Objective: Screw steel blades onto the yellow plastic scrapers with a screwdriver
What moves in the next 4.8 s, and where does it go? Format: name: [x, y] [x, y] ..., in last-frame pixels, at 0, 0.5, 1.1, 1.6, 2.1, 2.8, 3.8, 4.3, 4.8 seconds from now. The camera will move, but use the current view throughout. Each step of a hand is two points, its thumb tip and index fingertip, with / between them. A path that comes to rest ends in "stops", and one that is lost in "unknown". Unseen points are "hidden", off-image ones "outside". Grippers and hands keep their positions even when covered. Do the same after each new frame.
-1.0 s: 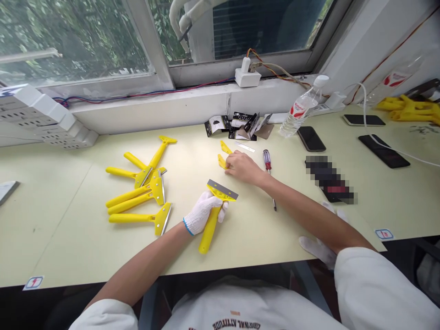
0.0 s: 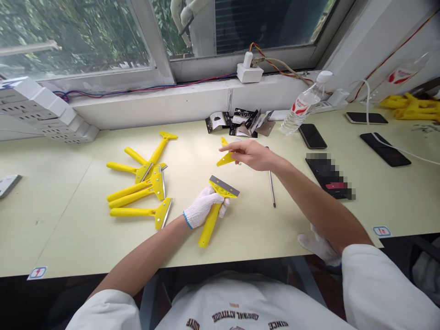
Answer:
yellow plastic scraper with steel blade: [214, 210] [215, 209] [212, 211] [212, 209] [211, 210] [212, 210] [215, 197] [218, 188] [218, 188]
yellow plastic clamp plate: [225, 159] [231, 183] [219, 187] [221, 189] [220, 188] [213, 184] hidden hidden hidden
left hand: [224, 200]/[228, 199] [224, 200]/[228, 200] [226, 191]/[226, 203] [223, 191]/[226, 206] [223, 190]/[225, 204] [223, 189]/[224, 205] [221, 192]/[214, 179] [216, 195]/[227, 179] [215, 196]/[226, 179]
right hand: [230, 157]/[222, 154] [223, 178]/[219, 175] [220, 185]/[216, 183] [240, 159]/[241, 162] [244, 165]/[242, 165] [226, 190]/[231, 193] [230, 186]/[228, 181] [228, 183]/[227, 176] [227, 184]/[227, 175]

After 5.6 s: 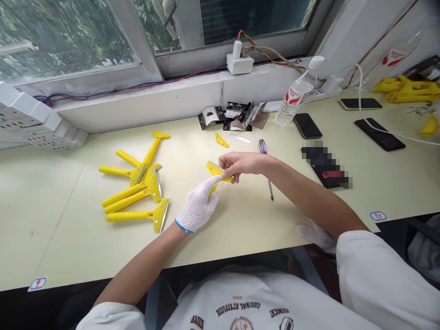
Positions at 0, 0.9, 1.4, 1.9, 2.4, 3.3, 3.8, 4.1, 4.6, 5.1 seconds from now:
yellow plastic scraper with steel blade: [214, 186] [206, 196] [206, 195] [208, 196] stops
red and purple handled screwdriver: [267, 174] [267, 174] [267, 174] [267, 174] [267, 174] [266, 167] [264, 128] [267, 121] [261, 123] [261, 123]
small steel screw: hidden hidden [223, 157] [213, 173] [214, 173] [216, 172] stops
left hand: [212, 194]/[220, 177] [206, 192]/[211, 171] [208, 192]/[211, 171] [212, 191]/[211, 176] [215, 192]/[212, 177] [212, 194]/[214, 175] [214, 195]/[214, 178] stops
right hand: [221, 180]/[224, 172] [233, 164]/[231, 165] [225, 159]/[224, 160] [219, 171]/[218, 176] [220, 171]/[223, 171] [256, 151]/[269, 150] [267, 101]/[269, 104] [280, 95]/[275, 91] [266, 103]/[270, 93] [267, 103]/[272, 96]

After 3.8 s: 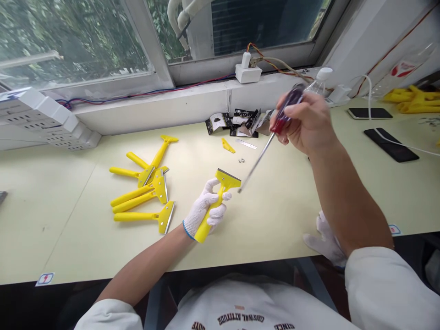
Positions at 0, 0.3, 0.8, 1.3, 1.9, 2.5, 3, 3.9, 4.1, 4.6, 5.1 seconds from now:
red and purple handled screwdriver: [273, 136] [276, 129] [271, 130] [270, 130] [273, 128] [273, 127] [262, 141] [255, 154] [253, 153] [252, 159] [253, 154]
right hand: [276, 110]/[277, 112] [290, 105]/[284, 100] [276, 112]/[280, 103] [277, 112]/[281, 105] [284, 111]/[285, 102] [285, 109]/[286, 103] [261, 139]/[271, 125] [261, 140]/[264, 143] [263, 151]/[261, 147] [265, 156]/[265, 152] [264, 150]/[263, 149]

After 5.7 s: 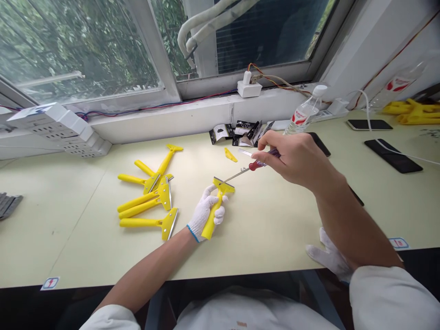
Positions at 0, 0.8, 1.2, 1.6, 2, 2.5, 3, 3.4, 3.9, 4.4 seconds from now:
yellow plastic scraper with steel blade: [217, 204] [217, 206] [218, 205] [219, 207] [218, 207] [217, 206] [220, 208] [218, 211] [217, 215] [220, 208]
red and purple handled screwdriver: [253, 166] [257, 169] [254, 170] [254, 168] [254, 168] [251, 168] [261, 150] [273, 179] [276, 190] [276, 190]
left hand: [220, 199]/[218, 186] [221, 200]/[219, 186] [222, 201]/[219, 186] [222, 201]/[220, 187] [222, 202]/[220, 187] [222, 201]/[220, 187] [224, 204]/[223, 189] [225, 205]/[227, 202] [220, 207]/[223, 204] [221, 195]/[228, 194]
right hand: [258, 156]/[262, 153] [259, 159]/[261, 159] [260, 160]/[263, 161] [259, 159]/[260, 160] [259, 158]/[261, 155] [256, 165]/[253, 157] [267, 133]/[273, 120] [262, 156]/[264, 157] [248, 166]/[247, 167] [246, 168]/[245, 170]

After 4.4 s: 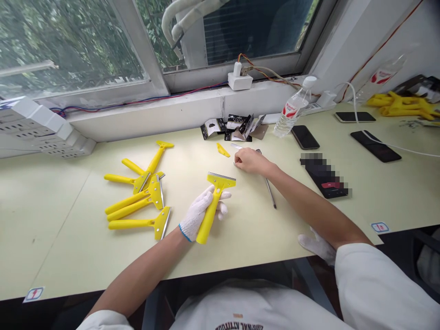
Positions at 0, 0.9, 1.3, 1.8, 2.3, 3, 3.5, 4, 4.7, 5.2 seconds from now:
yellow plastic scraper with steel blade: [213, 204] [208, 199] [213, 204] [211, 197] [207, 192] [215, 207] [216, 208] [218, 195] [206, 207] [201, 203]
yellow plastic clamp plate: hidden hidden hidden hidden [211, 176] [217, 188] [226, 191] [227, 183] hidden hidden
small steel screw: [216, 180] [207, 173] [209, 180] [199, 182] hidden hidden hidden hidden [205, 181] [198, 178]
left hand: [214, 192]/[221, 190] [207, 187]/[212, 183] [214, 194]/[216, 186] [217, 197]/[214, 191] [215, 195]/[203, 171] [224, 204]/[220, 192] [226, 206]/[223, 198] [213, 207]/[217, 179] [211, 210]/[213, 197] [206, 206]/[205, 201]
right hand: [239, 163]/[238, 166] [222, 171]/[221, 171] [219, 164]/[219, 165] [228, 162]/[224, 165] [228, 163]/[227, 166] [218, 182]/[215, 188] [221, 188]/[221, 185] [219, 168]/[224, 177] [234, 168]/[233, 171] [231, 170]/[229, 176]

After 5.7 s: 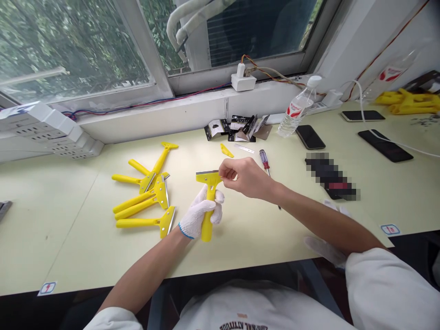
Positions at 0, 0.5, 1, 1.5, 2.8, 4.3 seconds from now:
red and purple handled screwdriver: [267, 170] [267, 170] [267, 170] [267, 170] [263, 143] [263, 140]
small steel screw: [221, 175] [221, 178] hidden hidden [224, 181] [227, 182]
right hand: [227, 180]/[224, 180] [228, 180]/[220, 178] [228, 174]/[214, 175] [221, 177]/[213, 176] [263, 127]/[266, 124] [266, 126]/[272, 119]

